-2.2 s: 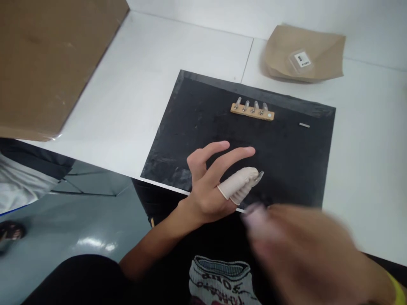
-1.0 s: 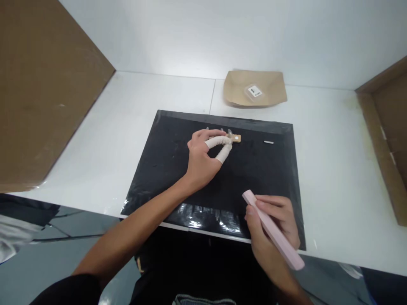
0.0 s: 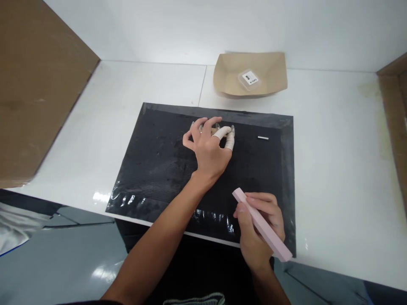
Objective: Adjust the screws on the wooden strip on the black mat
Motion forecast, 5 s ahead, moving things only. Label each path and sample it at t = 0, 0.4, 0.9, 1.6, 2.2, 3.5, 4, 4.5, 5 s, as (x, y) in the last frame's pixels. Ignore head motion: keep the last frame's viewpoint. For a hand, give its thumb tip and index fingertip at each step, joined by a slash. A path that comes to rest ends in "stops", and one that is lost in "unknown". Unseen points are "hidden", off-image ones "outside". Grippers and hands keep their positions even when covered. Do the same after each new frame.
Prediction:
clear-tipped metal screw peg: (233, 130) (233, 128) (232, 129) (233, 135) (234, 134) (236, 135) (234, 134) (241, 140) (220, 180)
left hand: (227, 132)/(231, 133) (225, 130)/(230, 132) (225, 131)/(229, 133) (224, 132)/(228, 131) (222, 133)/(227, 131) (231, 132)/(226, 137) (228, 129)/(223, 136) (232, 137)/(230, 143) (215, 176)/(218, 179)

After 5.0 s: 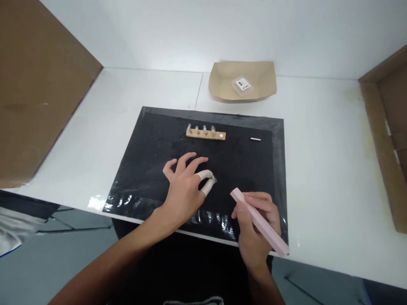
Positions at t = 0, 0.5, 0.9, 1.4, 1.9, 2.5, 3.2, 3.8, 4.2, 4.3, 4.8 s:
pink pen-shaped tool: (259, 222) (257, 222) (256, 223) (257, 223) (257, 223) (256, 223) (255, 223) (269, 223) (214, 261) (211, 260) (274, 258)
clear-tipped metal screw peg: (214, 180) (213, 179) (214, 162) (225, 132) stops
left hand: (211, 176)/(213, 178) (213, 179)/(212, 178) (213, 166)/(214, 165) (222, 135)/(222, 134) (222, 136)/(223, 139) (221, 138)/(222, 139) (201, 147)/(204, 129) (87, 269)/(198, 179) unknown
right hand: (240, 204)/(244, 203) (238, 203)/(243, 203) (237, 205)/(242, 205) (238, 205)/(242, 205) (237, 207)/(242, 205) (237, 206)/(241, 205) (236, 206)/(239, 204) (242, 195)/(252, 192) (176, 222)/(190, 214) (177, 229)/(194, 219) (242, 219)/(252, 214)

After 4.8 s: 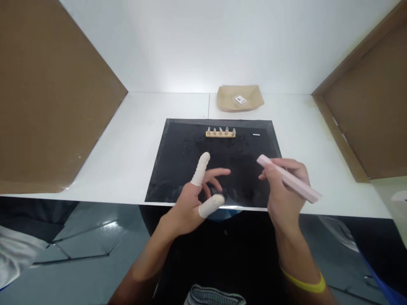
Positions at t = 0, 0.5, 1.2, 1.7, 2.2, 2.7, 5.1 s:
pink pen-shaped tool: (289, 179) (281, 183) (277, 180) (277, 180) (277, 181) (277, 181) (281, 180)
left hand: (223, 198)/(212, 152) (225, 141)/(228, 126) (230, 135)/(229, 129) (230, 137)/(228, 128) (229, 140)/(226, 128) (228, 139)/(224, 130) (208, 131)/(207, 132)
right hand: (267, 164)/(270, 164) (268, 172)/(271, 172) (263, 171)/(266, 171) (264, 171)/(265, 171) (263, 172)/(265, 171) (264, 172)/(265, 172) (265, 173)/(272, 169)

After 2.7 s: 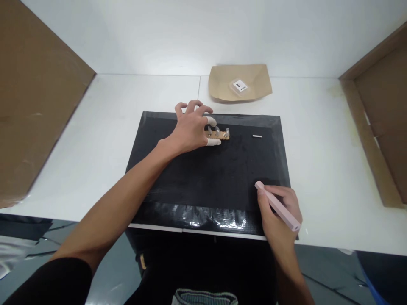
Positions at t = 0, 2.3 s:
left hand: (219, 142)/(215, 129) (193, 131)/(193, 131)
right hand: (261, 190)/(263, 190) (263, 193)/(273, 187)

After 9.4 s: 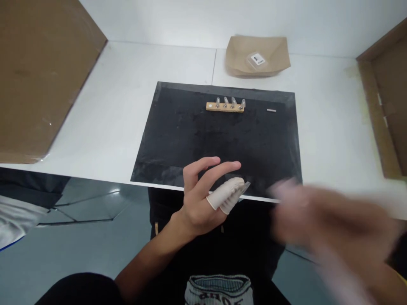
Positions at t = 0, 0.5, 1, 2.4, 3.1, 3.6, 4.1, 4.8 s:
pink pen-shaped tool: hidden hidden hidden (262, 174) (309, 94) (295, 90) (280, 98) (279, 103)
clear-tipped metal screw peg: (245, 186) (249, 189) (225, 141) (211, 104) (208, 100) stops
left hand: (240, 186)/(244, 184) (242, 188)/(245, 191) (222, 144)/(222, 143) (210, 109)/(211, 105) (192, 86)/(190, 73) (177, 78)/(182, 75) (192, 86)/(192, 77) (216, 113)/(216, 101)

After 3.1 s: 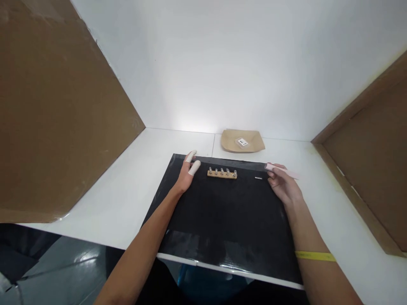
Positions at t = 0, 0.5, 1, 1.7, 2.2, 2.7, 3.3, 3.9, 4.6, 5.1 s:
pink pen-shaped tool: (282, 172) (271, 169) (262, 173) (262, 177) stops
clear-tipped metal screw peg: (216, 171) (216, 171) (216, 171) (216, 171) (216, 170) (215, 172) (216, 174) (224, 213) stops
left hand: (199, 162)/(198, 152) (189, 158)/(192, 153) (199, 162)/(199, 154) (216, 179)/(216, 170) (216, 175)/(215, 175) (215, 174)/(213, 177) (214, 177)/(215, 178) (221, 213)/(222, 214) (227, 224)/(227, 209) (226, 221)/(225, 211)
right hand: (273, 170)/(275, 166) (270, 172)/(267, 161) (263, 174)/(259, 167) (258, 180)/(254, 176) (258, 179)/(254, 176) (258, 179)/(252, 176) (258, 180)/(254, 176) (255, 180)/(254, 176) stops

